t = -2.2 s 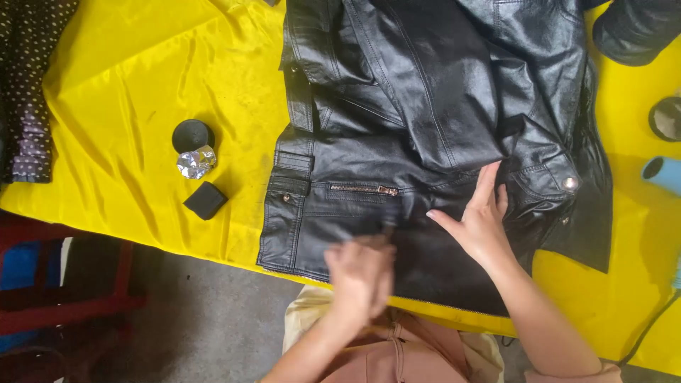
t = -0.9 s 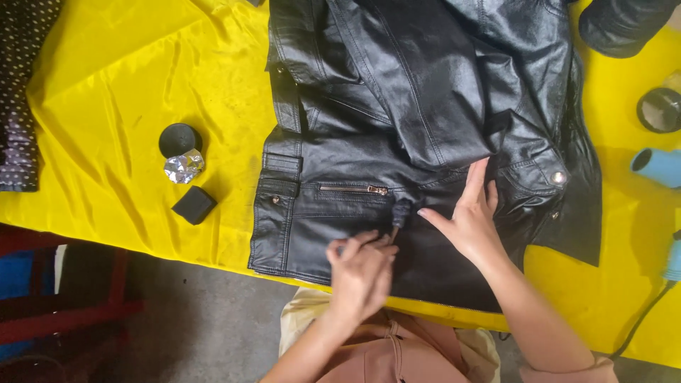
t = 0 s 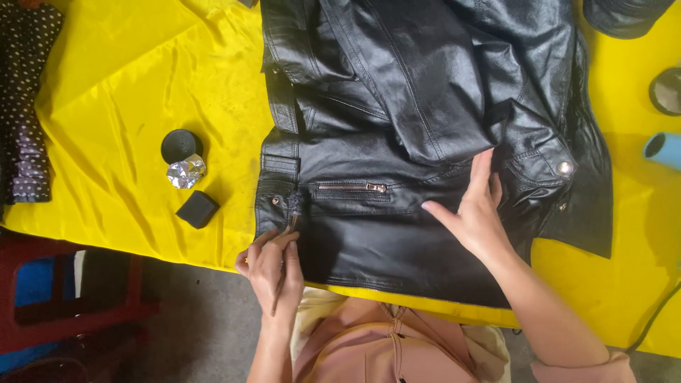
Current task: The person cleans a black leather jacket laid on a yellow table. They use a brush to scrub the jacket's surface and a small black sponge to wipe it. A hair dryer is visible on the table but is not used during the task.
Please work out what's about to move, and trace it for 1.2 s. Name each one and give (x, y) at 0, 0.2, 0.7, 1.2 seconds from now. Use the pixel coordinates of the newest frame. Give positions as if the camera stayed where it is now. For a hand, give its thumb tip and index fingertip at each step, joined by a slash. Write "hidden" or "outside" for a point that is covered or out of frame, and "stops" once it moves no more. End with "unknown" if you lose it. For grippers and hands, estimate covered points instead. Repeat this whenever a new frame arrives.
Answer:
wooden-handled brush with dark tip: (291, 228) (319, 226) (502, 198) (492, 207)
left hand: (291, 243)/(299, 236) (319, 241)/(326, 234) (503, 215)/(503, 213) (488, 226)/(489, 225)
right hand: (429, 203)/(495, 148) (489, 175)/(559, 139) (544, 164)/(594, 133) (545, 155)/(572, 136)

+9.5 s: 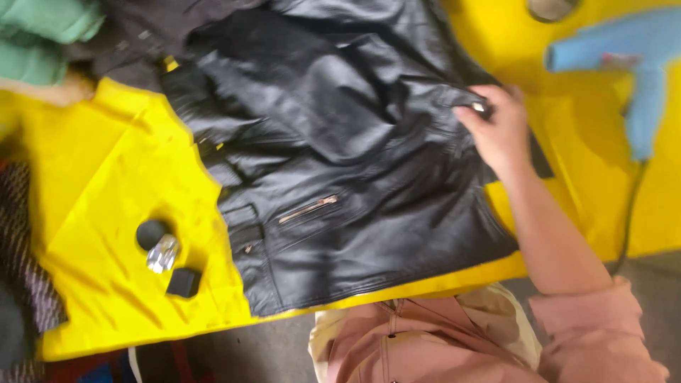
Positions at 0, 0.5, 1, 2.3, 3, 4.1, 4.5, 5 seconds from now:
wooden-handled brush with dark tip: hidden (294, 299) (286, 301) (133, 259) (232, 294) (406, 188) (385, 210) (417, 183)
black leather jacket: (346, 145) (343, 155) (331, 159) (340, 154) (337, 153) (351, 150) stops
left hand: (202, 316)/(203, 350) (259, 256)/(265, 247) (268, 261)/(266, 257) (112, 312)/(119, 294) (206, 249)/(219, 272) (410, 203)/(411, 193) (388, 227)/(389, 226) (413, 189)/(417, 194)
right hand: (460, 111)/(473, 89) (465, 113)/(473, 94) (456, 115)/(467, 99) (462, 110)/(472, 94) (543, 100)/(517, 145) (464, 119)/(485, 95) (461, 120)/(478, 104) (462, 118)/(478, 108)

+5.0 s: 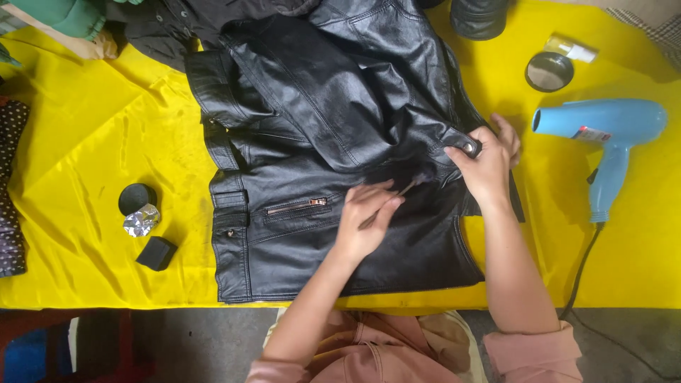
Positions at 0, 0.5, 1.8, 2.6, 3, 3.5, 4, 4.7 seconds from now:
wooden-handled brush with dark tip: (401, 194) (393, 183) (336, 220) (262, 267) (352, 212) (236, 275) (330, 234) (269, 251)
left hand: (396, 198)/(399, 204) (388, 192)/(392, 196) (328, 225)/(337, 231) (251, 278)/(264, 276) (351, 222)/(357, 223) (239, 285)/(248, 280) (335, 260)/(333, 251) (266, 270)/(272, 263)
right hand: (451, 150)/(466, 143) (442, 153)/(463, 140) (440, 153)/(463, 114) (442, 153)/(462, 116) (442, 152)/(462, 117) (439, 153)/(459, 118) (372, 197)/(362, 180) (363, 219)/(353, 173)

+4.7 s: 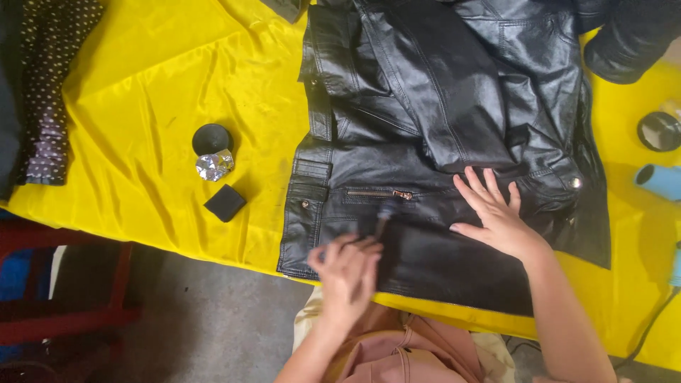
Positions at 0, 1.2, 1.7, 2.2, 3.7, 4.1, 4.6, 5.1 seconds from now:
wooden-handled brush with dark tip: (377, 236) (310, 244) (377, 247) (349, 203) (395, 249) (443, 241) (555, 226) (532, 257)
left hand: (370, 254)/(378, 250) (312, 268)/(319, 259) (372, 274)/(380, 263) (357, 234)/(359, 223) (399, 284)/(404, 267) (440, 275)/(449, 261) (548, 254)/(551, 246) (517, 283)/(525, 274)
right hand: (454, 227)/(455, 179) (396, 226)/(422, 184) (409, 234)/(423, 188) (405, 228)/(423, 188) (460, 223)/(463, 197) (574, 204)/(615, 180) (558, 208)/(590, 173) (569, 190)/(584, 193)

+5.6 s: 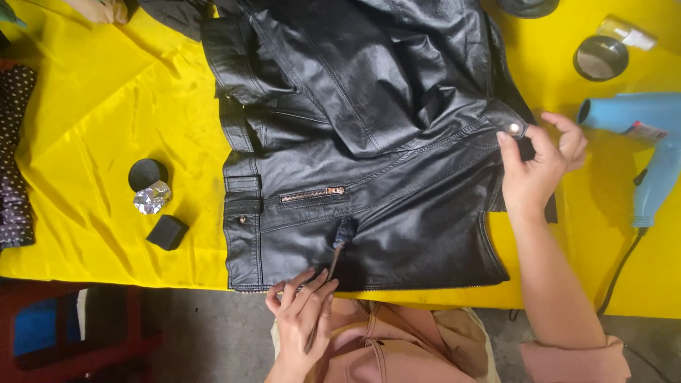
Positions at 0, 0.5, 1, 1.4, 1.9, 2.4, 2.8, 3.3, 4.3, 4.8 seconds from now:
wooden-handled brush with dark tip: (333, 262) (348, 253) (281, 261) (273, 269) (319, 257) (339, 269) (270, 261) (212, 262) (273, 142) (273, 132)
black leather jacket: (372, 141) (376, 140) (374, 140) (373, 143) (374, 141) (374, 141) (376, 141) (367, 139) (358, 130) (352, 126)
left hand: (327, 298)/(341, 285) (346, 303)/(349, 275) (301, 304)/(301, 281) (289, 309)/(283, 289) (315, 296)/(326, 275) (332, 306)/(341, 292) (278, 300)/(287, 281) (216, 287)/(221, 274) (287, 180)/(300, 155) (290, 171)/(292, 141)
right hand: (502, 133)/(516, 136) (503, 135)/(516, 133) (505, 133)/(519, 143) (504, 135)/(516, 143) (507, 135)/(516, 142) (506, 136)/(518, 142) (506, 135)/(515, 144) (501, 134)/(508, 139) (463, 149)/(516, 110) (462, 143)/(492, 119)

